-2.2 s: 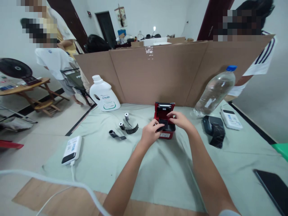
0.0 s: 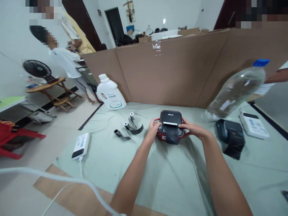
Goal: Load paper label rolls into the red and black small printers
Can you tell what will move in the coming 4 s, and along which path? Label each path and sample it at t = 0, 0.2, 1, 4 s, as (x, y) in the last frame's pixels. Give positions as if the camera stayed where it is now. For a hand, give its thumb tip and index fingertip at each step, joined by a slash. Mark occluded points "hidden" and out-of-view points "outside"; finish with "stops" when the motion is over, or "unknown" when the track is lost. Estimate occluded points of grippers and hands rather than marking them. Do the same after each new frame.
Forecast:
red label printer: (171, 126) (170, 126) (170, 127) (113, 115)
left hand: (162, 122)/(160, 120) (161, 122)/(160, 120) (162, 124)/(165, 119) (109, 127)/(106, 121)
right hand: (178, 124)/(175, 116) (178, 123)/(175, 116) (172, 142)/(176, 125) (222, 131)/(243, 131)

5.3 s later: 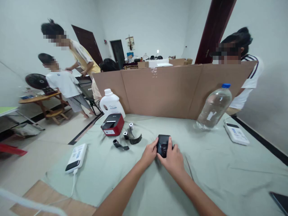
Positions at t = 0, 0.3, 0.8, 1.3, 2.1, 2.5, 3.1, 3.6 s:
right hand: (160, 152)/(171, 137) (169, 149)/(174, 139) (170, 149)/(171, 143) stops

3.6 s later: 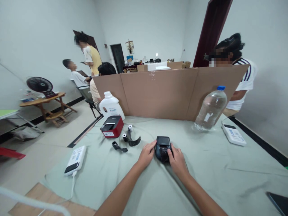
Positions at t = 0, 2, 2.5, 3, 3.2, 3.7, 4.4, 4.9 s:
black label printer: (163, 148) (164, 148) (162, 146) (159, 143) stops
black label paper roll: hidden (140, 136) (111, 148) (114, 130) (121, 128) (124, 133) (130, 131) (121, 130)
left hand: (154, 150)/(158, 142) (156, 143)/(159, 138) unknown
right hand: (169, 149)/(169, 144) (139, 130)/(140, 127) (107, 137)/(109, 137) (115, 126)/(122, 124) (123, 123)/(130, 124) (127, 126)/(129, 132) (131, 131)/(132, 135) (132, 131)/(134, 131)

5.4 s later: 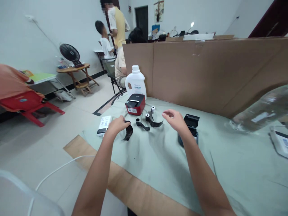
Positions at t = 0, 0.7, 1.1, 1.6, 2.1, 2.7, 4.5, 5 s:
black label printer: (190, 131) (190, 131) (190, 131) (190, 131) (190, 131) (189, 139) (260, 154) (260, 154)
black label paper roll: (148, 118) (149, 118) (157, 117) (196, 131) (189, 133) hidden hidden hidden
left hand: (129, 122)/(124, 121) (136, 123)/(135, 118) (147, 129)/(147, 125) (192, 151)/(188, 143) (189, 148)/(185, 141) (189, 150)/(189, 148) (129, 103)/(129, 102) (129, 102)/(130, 103)
right hand: (162, 114)/(162, 114) (146, 116)/(147, 115) (159, 115)/(160, 113) (200, 130)/(204, 128) (194, 131)/(192, 129) (195, 134)/(192, 129) (195, 122)/(198, 114) (133, 110)/(141, 101)

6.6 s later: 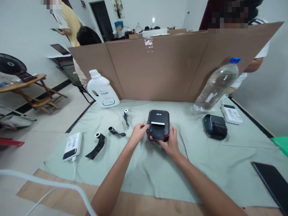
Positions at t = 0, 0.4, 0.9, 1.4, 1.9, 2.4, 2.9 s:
black label paper roll: hidden hidden hidden (157, 131) (158, 127) (134, 116) (114, 120)
left hand: (149, 125)/(145, 130) (149, 125)/(145, 129) (150, 126)/(146, 129) (149, 126)/(145, 129) (157, 124)/(161, 123) (130, 108)/(133, 106) (114, 112)/(114, 114)

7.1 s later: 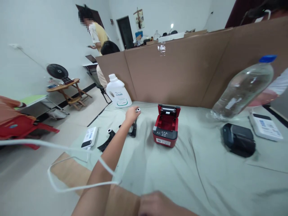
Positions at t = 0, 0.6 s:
black label paper roll: (137, 111) (157, 119)
left hand: (139, 113)/(140, 109) (156, 123)/(158, 114)

